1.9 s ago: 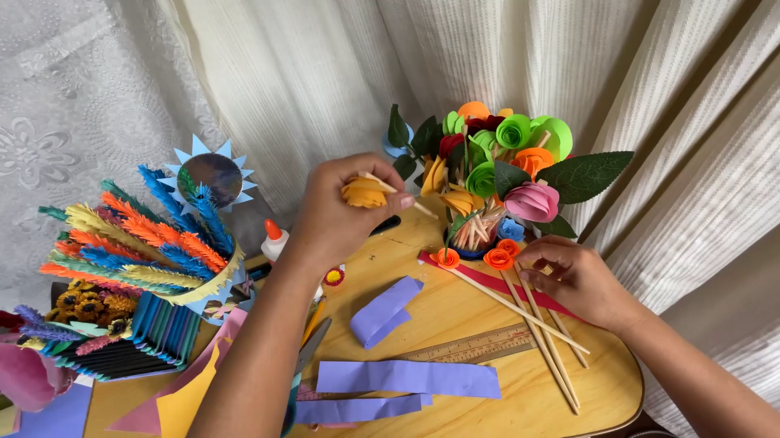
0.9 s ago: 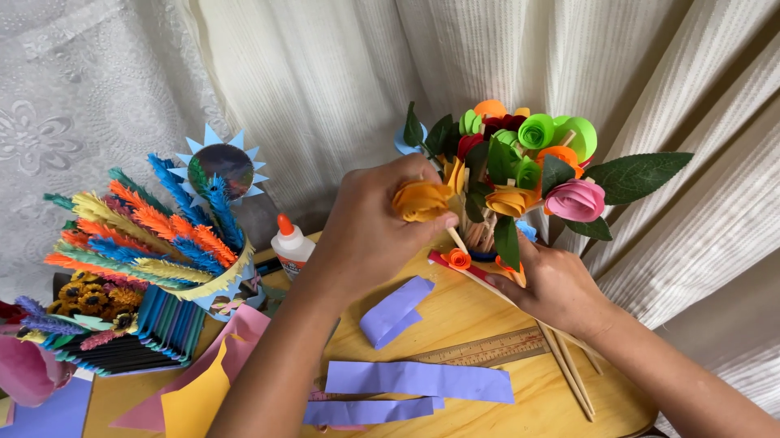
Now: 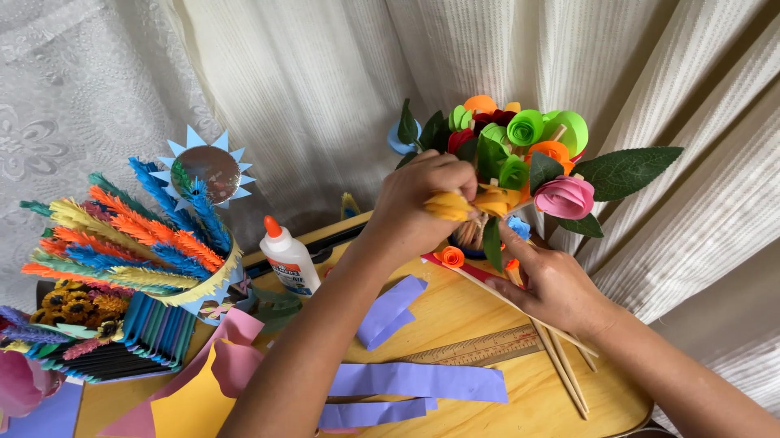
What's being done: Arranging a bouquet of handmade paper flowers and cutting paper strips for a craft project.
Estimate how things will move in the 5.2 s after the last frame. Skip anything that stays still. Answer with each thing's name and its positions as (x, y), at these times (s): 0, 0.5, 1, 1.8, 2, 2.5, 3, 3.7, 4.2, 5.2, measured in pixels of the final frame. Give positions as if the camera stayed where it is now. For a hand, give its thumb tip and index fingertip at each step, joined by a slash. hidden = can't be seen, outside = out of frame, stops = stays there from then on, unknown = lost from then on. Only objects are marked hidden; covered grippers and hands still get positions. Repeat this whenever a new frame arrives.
yellow paper flower on a stick: (448, 207) (436, 223) (450, 167) (478, 139) (457, 172) (449, 185) stops
orange paper rose on a stick: (451, 257) (451, 257) (451, 257) (451, 257) (451, 257) (451, 257) (445, 267) (463, 252) (475, 208) (534, 262)
left hand: (464, 215)/(471, 202) (472, 223)/(467, 198) (464, 188)/(448, 155) (491, 151)/(488, 117) (475, 175)/(467, 131) (462, 265)/(447, 273) (423, 273)/(426, 287) (442, 218)/(462, 218) (522, 250)/(499, 156) (496, 264)/(503, 257)
right hand: (496, 282)/(497, 224) (494, 277)/(491, 218) (496, 280)/(494, 227) (498, 281)/(496, 232) (493, 281)/(494, 217) (558, 277)/(552, 278) (526, 308)/(534, 315) (525, 320)/(523, 313) (519, 289)/(522, 284) (525, 287)/(515, 227)

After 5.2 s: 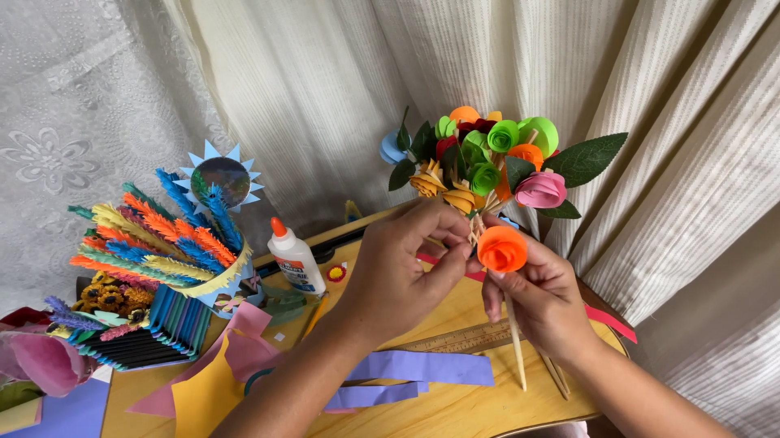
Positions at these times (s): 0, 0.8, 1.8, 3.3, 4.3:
orange paper rose on a stick: (501, 249) (474, 260) (467, 258) (462, 244) (308, 5)
left hand: (461, 247)/(465, 241) (453, 260)/(454, 264) (460, 266)/(454, 269) (471, 296)/(477, 295) (387, 54)/(370, 57)
right hand: (495, 272)/(488, 221) (495, 282)/(474, 227) (487, 270)/(479, 297) (481, 239)/(438, 241) (594, 249)/(571, 222)

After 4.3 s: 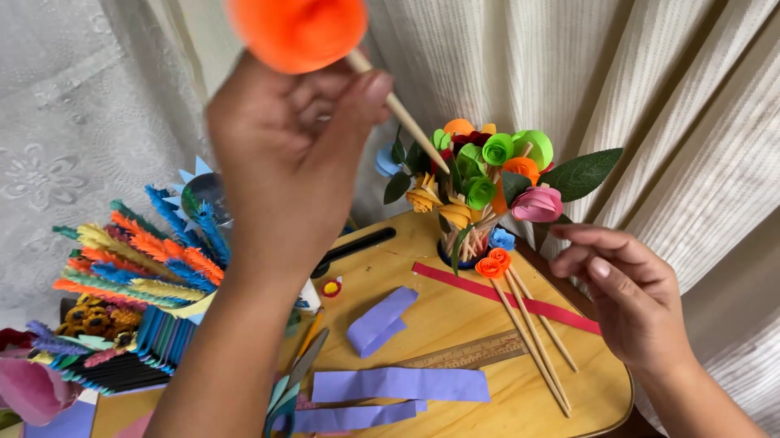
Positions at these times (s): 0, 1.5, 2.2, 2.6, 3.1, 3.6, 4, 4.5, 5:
orange paper rose on a stick: (299, 27) (449, 157) stops
orange paper flower on a stick: (489, 266) (489, 266) (482, 276) (459, 280) (496, 357) (531, 222) (529, 224) stops
orange paper flower on a stick: (500, 257) (500, 257) (500, 257) (500, 257) (500, 257) (500, 257) (500, 257) (490, 273) (481, 285)
left hand: (382, 75)/(364, 78) (461, 185)/(437, 180) (380, 255)/(386, 241) (456, 342)/(448, 338) (485, 347)/(501, 332) (480, 218)/(509, 215) (493, 223)/(484, 226) (455, 310)/(449, 322) (464, 346)/(462, 352)
right hand: (595, 265)/(571, 237) (524, 313)/(520, 306) (506, 313)/(515, 314) (503, 332)/(494, 333) (518, 356)/(515, 335) (543, 296)/(542, 281) (530, 316)/(531, 305) (539, 309)/(539, 310) (533, 308)/(535, 313)

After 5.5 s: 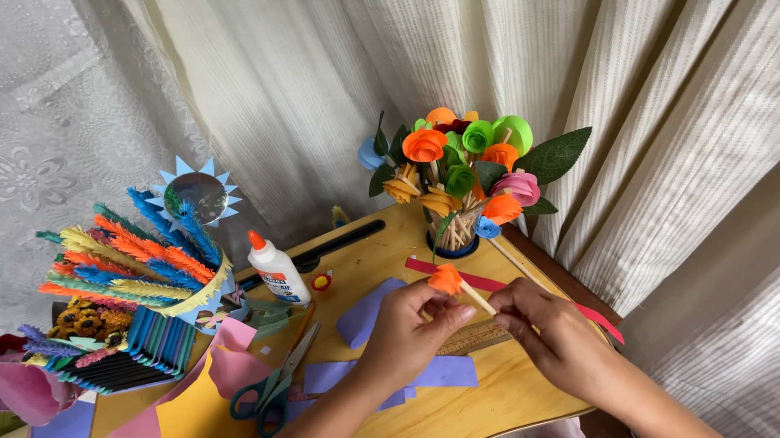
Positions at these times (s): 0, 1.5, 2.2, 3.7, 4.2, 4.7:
orange paper flower on a stick: (445, 281) (484, 232) (463, 214) stops
blue paper flower on a stick: (487, 227) hidden (634, 159) (608, 125) (599, 124) (599, 124)
left hand: (472, 309)/(467, 312) (461, 214)/(463, 212) (432, 246)/(428, 240) (413, 294)/(413, 298) (431, 301)/(433, 300) (438, 320)/(437, 323)
right hand: (499, 318)/(491, 314) (525, 268)/(529, 265) (587, 228)/(591, 226) (529, 185)/(522, 173) (612, 227)/(612, 228) (600, 344)/(597, 346)

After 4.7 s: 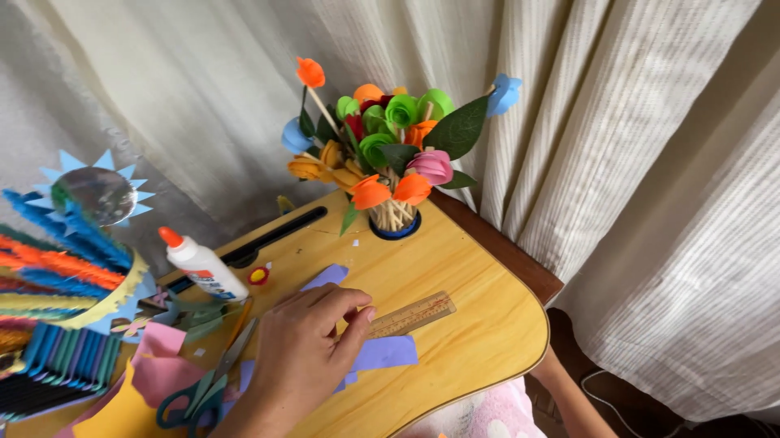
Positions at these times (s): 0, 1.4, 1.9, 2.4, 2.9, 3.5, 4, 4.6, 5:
red paper strip: hidden (424, 320) (395, 245) (339, 225) stops
orange paper sheet with cutouts: hidden hidden hidden hidden (480, 286) (459, 285) (435, 297) stops
folded purple paper strip: hidden (260, 328) (260, 328) (260, 328) (260, 328) (260, 328) (260, 328) (214, 354) (243, 333)
left hand: (366, 307)/(365, 311) (375, 261)/(373, 251) (339, 226)/(325, 204) (321, 294)/(326, 284) (362, 293)/(367, 273) (312, 373)/(303, 357) (273, 385)/(271, 360) (247, 352)/(236, 309) (257, 342)/(262, 338)
right hand: (546, 312)/(545, 314) (450, 381)/(465, 388) (447, 291)/(454, 266) outside (503, 230)/(492, 235) (405, 288)/(386, 283) (347, 304)/(331, 299) (276, 344)/(236, 322) (322, 323)/(304, 306)

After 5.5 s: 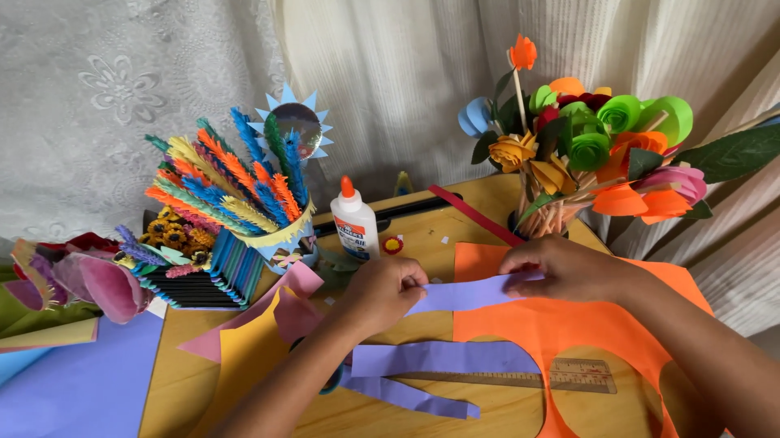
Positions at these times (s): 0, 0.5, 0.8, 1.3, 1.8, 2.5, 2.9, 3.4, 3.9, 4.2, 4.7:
folded purple paper strip: (469, 293) (457, 290) (459, 290) (460, 293) (461, 295) (462, 296) (458, 290) stops
left hand: (420, 293)/(425, 288) (419, 296)/(424, 290) (418, 291)/(418, 295) (406, 295)/(405, 311) (411, 299)/(410, 308) (417, 301)/(408, 310) (403, 293)/(401, 296) (404, 293)/(394, 303) (408, 297)/(405, 307) (397, 298)/(397, 312) (390, 296)/(399, 306)
right hand: (513, 291)/(498, 283) (486, 288)/(483, 290) (492, 290)/(491, 289) (505, 293)/(482, 297) (510, 293)/(484, 301) (511, 298)/(480, 302) (501, 291)/(485, 288) (511, 291)/(490, 299) (514, 293)/(488, 301) (506, 293)/(489, 298) (507, 292)/(489, 301)

